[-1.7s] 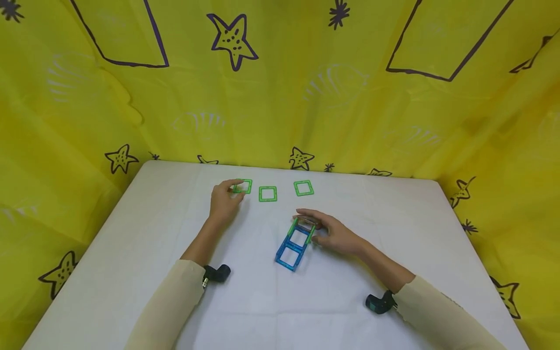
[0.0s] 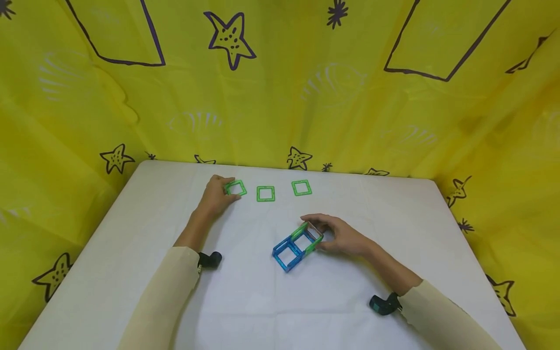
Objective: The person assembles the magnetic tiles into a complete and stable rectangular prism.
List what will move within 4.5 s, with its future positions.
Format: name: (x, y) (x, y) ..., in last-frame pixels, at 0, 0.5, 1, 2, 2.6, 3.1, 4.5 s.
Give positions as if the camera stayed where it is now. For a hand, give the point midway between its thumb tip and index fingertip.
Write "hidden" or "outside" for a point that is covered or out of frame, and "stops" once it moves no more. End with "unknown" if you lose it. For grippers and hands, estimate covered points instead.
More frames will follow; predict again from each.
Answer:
blue and green magnetic tile structure: (297, 246) (298, 246) (298, 245) (301, 231) (301, 225) stops
green square magnetic tile: (235, 189) (235, 191) (233, 190) (248, 199) (258, 206) (264, 212) (275, 219)
left hand: (240, 187) (240, 192) (238, 192) (252, 202) (262, 210) (267, 214) (278, 223)
right hand: (313, 234) (315, 238) (316, 238) (321, 229) (322, 226) stops

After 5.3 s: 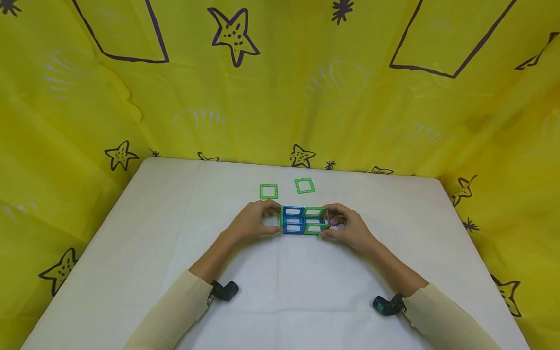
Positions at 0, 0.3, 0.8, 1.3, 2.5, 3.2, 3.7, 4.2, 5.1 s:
left hand: (286, 220) (286, 220) (288, 220) (288, 220) (286, 219) (274, 201) (270, 192) stops

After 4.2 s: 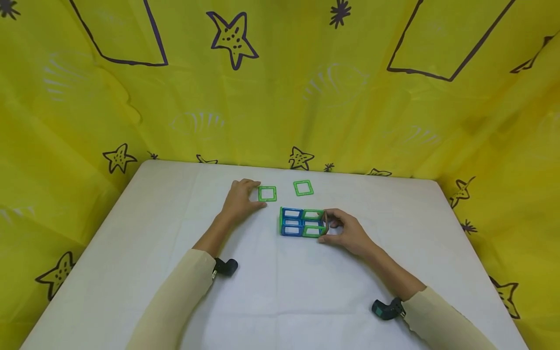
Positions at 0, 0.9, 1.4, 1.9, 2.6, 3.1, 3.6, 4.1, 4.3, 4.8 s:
green square magnetic tile: (267, 193) (268, 194) (266, 196) (270, 197) (273, 199) (281, 204) (291, 214) stops
left hand: (267, 193) (270, 194) (269, 196) (275, 198) (278, 200) (285, 206) (294, 213) stops

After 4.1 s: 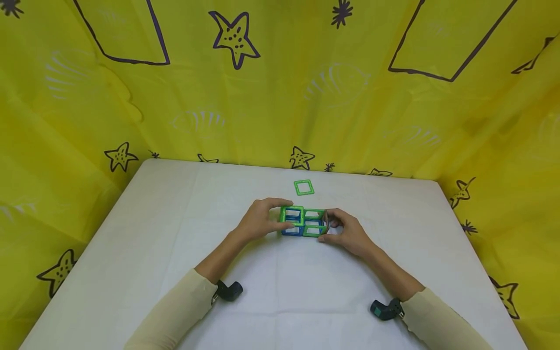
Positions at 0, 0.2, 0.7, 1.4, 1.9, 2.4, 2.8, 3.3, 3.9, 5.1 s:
left hand: (297, 216) (297, 216) (297, 216) (297, 216) (297, 216) (298, 212) (297, 203) (296, 190) (296, 185) (305, 188)

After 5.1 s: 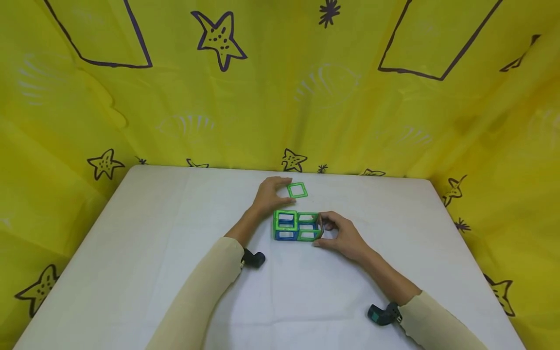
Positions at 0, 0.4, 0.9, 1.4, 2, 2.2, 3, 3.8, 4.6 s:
green square magnetic tile: (297, 190) (297, 190) (297, 190) (295, 189) (297, 190) (298, 191) (309, 204) (311, 219) (309, 221)
left hand: (298, 190) (299, 191) (298, 190) (297, 188) (298, 190) (299, 191) (309, 204) (313, 218) (311, 220)

